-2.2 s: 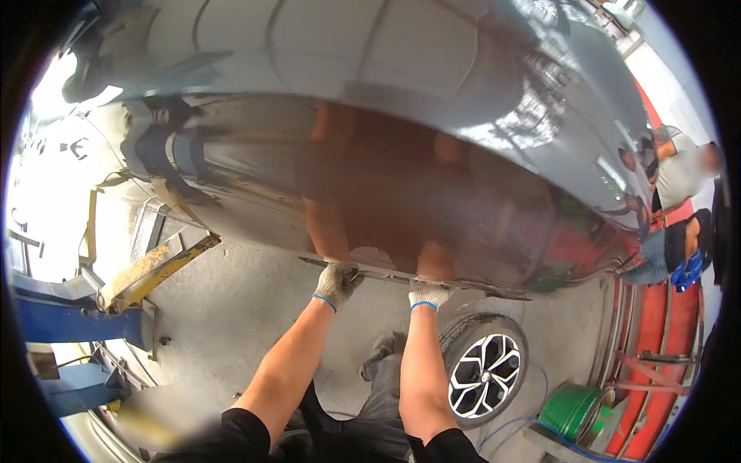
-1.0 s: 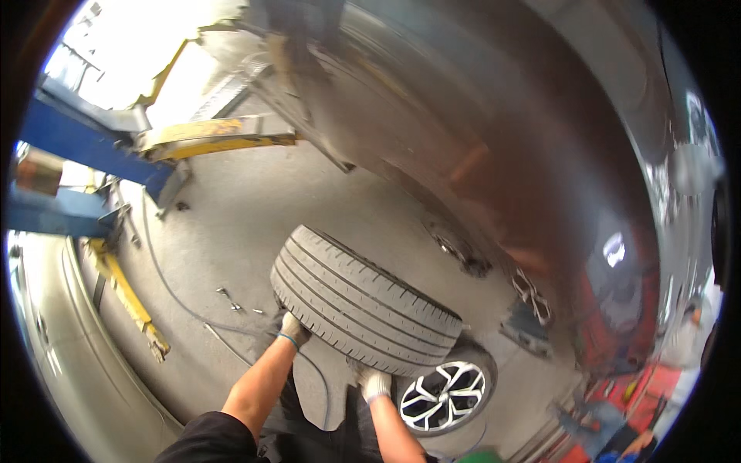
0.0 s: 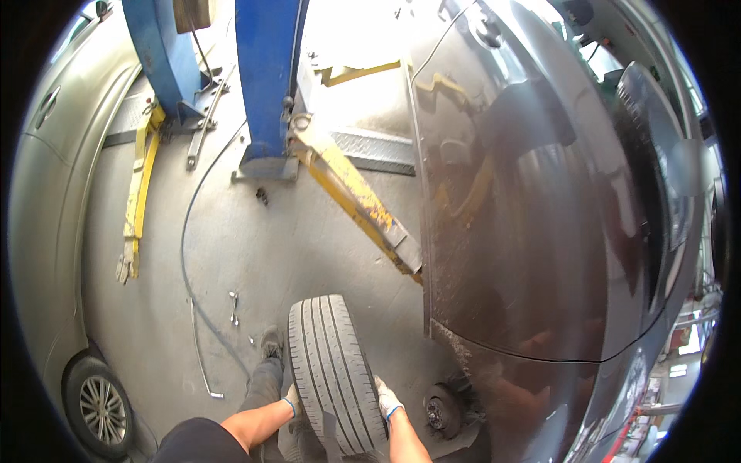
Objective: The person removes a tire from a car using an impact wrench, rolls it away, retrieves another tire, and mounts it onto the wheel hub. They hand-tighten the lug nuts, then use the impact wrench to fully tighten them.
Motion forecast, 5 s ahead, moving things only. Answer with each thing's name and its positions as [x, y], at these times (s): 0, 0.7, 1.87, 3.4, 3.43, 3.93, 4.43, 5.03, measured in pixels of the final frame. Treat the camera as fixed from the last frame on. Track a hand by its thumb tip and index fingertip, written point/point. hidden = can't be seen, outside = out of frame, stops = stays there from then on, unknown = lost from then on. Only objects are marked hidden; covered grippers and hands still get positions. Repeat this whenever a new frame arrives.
alloy wheel with Kumho tire: [336, 373] [374, 237] [376, 60] [371, 19] [370, 19] outside outside outside
left hand: [308, 379]/[324, 378] [312, 190]/[342, 203] [327, 49]/[320, 41] [337, 19]/[349, 19] [335, 18]/[347, 17] outside outside outside
right hand: [378, 381]/[367, 384] [485, 219]/[442, 228] [419, 77]/[409, 90] outside outside outside outside outside

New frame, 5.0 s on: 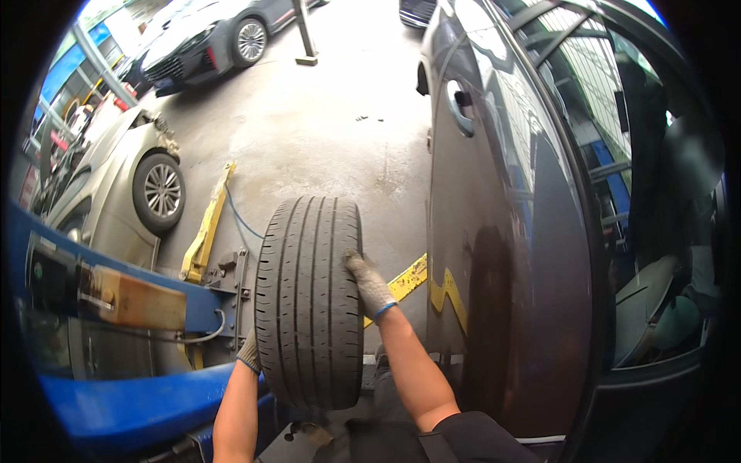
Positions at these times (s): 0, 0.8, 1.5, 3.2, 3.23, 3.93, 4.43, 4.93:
alloy wheel with Kumho tire: [309, 303] [339, 231] [352, 194] [366, 125] [367, 124] [371, 109] stops
left hand: [268, 308]/[286, 308] [317, 230]/[296, 229] [339, 223]/[317, 203] [281, 75]/[282, 80] [285, 74]/[285, 79] [353, 84]/[363, 86] [364, 104]/[379, 98] [345, 103]/[347, 100]
right hand: [348, 254]/[341, 254] [336, 249]/[364, 240] [360, 183]/[384, 186] [353, 128]/[381, 128] [353, 127]/[381, 127] [354, 116]/[376, 131] [377, 121]/[378, 137] [375, 94]/[393, 103]

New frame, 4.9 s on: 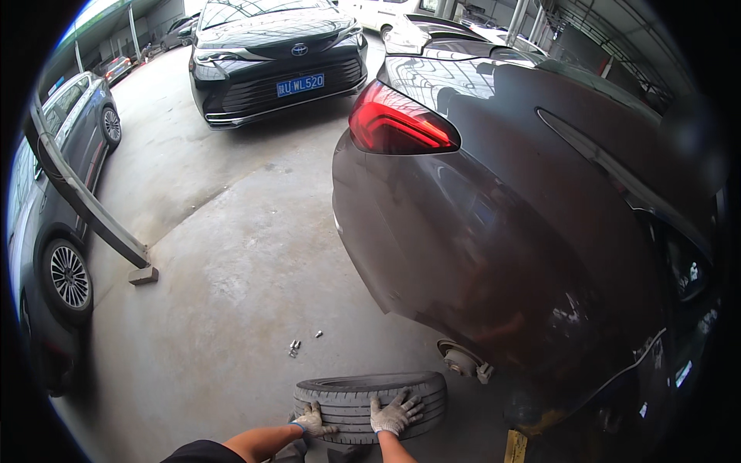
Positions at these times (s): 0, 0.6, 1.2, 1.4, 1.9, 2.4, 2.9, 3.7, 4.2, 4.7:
alloy wheel with Kumho tire: [370, 406] [380, 409] [396, 430] [396, 432] [403, 429] [435, 392] [436, 386] [433, 396] [428, 399] [446, 391]
left hand: [338, 429]/[312, 402] [358, 427]/[337, 412] [363, 457]/[351, 432] [356, 450]/[328, 439] [372, 421]/[361, 416] [413, 415]/[429, 385] [404, 419]/[405, 413] [425, 411]/[422, 401] [446, 422]/[439, 409] [460, 403]/[454, 391]
right hand: [375, 399]/[411, 391] [405, 412]/[435, 401] [430, 442]/[449, 446] [424, 441]/[447, 444] [447, 431]/[460, 441] [473, 417]/[483, 415] [418, 433]/[414, 432] [392, 396]/[401, 387] [398, 391]/[405, 388] [415, 384]/[426, 382]

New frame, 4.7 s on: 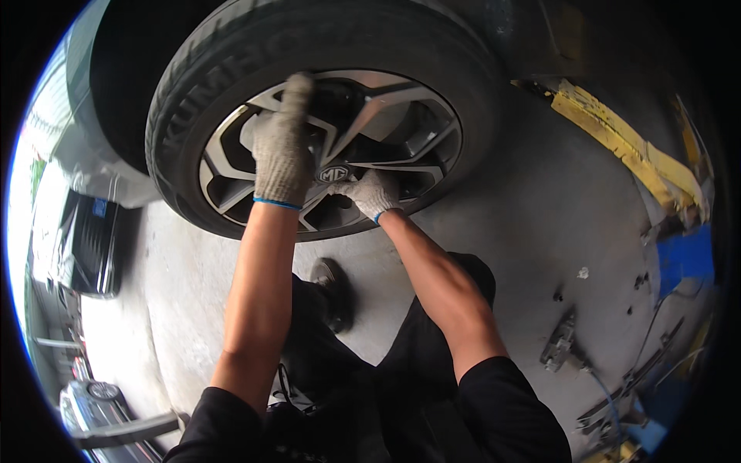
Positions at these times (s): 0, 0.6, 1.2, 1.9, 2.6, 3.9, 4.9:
alloy wheel with Kumho tire: [328, 127] [324, 112] [305, 110] [325, 111] [326, 118] [322, 104] [310, 120]
left hand: [304, 79]/[313, 102] [287, 64]/[305, 74] [317, 54]/[327, 81] [337, 63]/[318, 56] [409, 87]/[384, 88] [350, 85]/[358, 78] [318, 107]/[321, 86]
right hand: [330, 192]/[356, 177] [333, 162]/[368, 150] [348, 171]/[370, 158] [317, 159]/[348, 144] [321, 157]/[334, 152] [301, 163]/[315, 149] [305, 162]/[314, 156]

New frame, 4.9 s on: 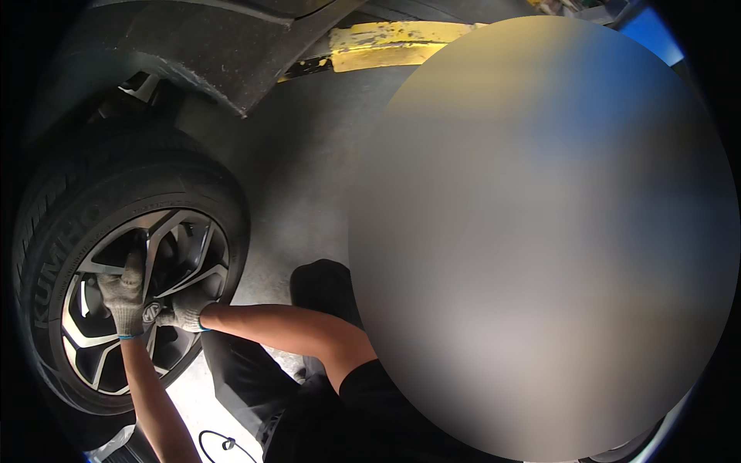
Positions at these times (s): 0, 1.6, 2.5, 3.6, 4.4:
alloy wheel with Kumho tire: [137, 284] [178, 213] [96, 305] [118, 266] [118, 266]
handful of lug bolts: hidden [282, 434] [226, 395] [187, 348] [211, 356]
left hand: [133, 266]/[120, 247] [278, 431]/[279, 440] [226, 395]/[223, 383] [168, 331]/[178, 322] [196, 341]/[202, 336]
right hand: [162, 325]/[166, 307] [171, 44]/[151, 35] unknown

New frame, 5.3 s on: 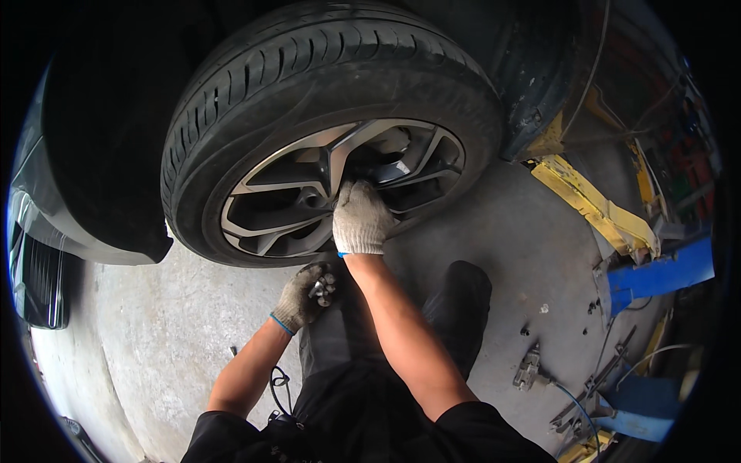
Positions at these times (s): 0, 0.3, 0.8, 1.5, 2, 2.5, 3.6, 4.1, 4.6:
handful of lug bolts: [318, 288] [319, 288] [321, 285] [322, 290] [315, 289] [303, 286] [343, 242] [331, 258] [337, 276]
metal wrench socket: [524, 329] [524, 329] [524, 329] [524, 329] [524, 329] [524, 329] [365, 205] [344, 200] [347, 195]
left hand: [318, 268]/[326, 267] [317, 268]/[327, 266] [314, 274]/[327, 264] [315, 270]/[326, 267] [309, 266]/[321, 268] [302, 262]/[312, 261] [344, 215]/[353, 217] [329, 233]/[340, 234] [338, 255]/[347, 257]
right hand: [347, 185]/[353, 192] [347, 182]/[351, 195] [346, 184]/[343, 200] [346, 186]/[353, 195] [338, 197]/[344, 196] [467, 247]/[470, 243] [353, 212]/[367, 195] [346, 207]/[366, 189] [341, 199]/[365, 190]

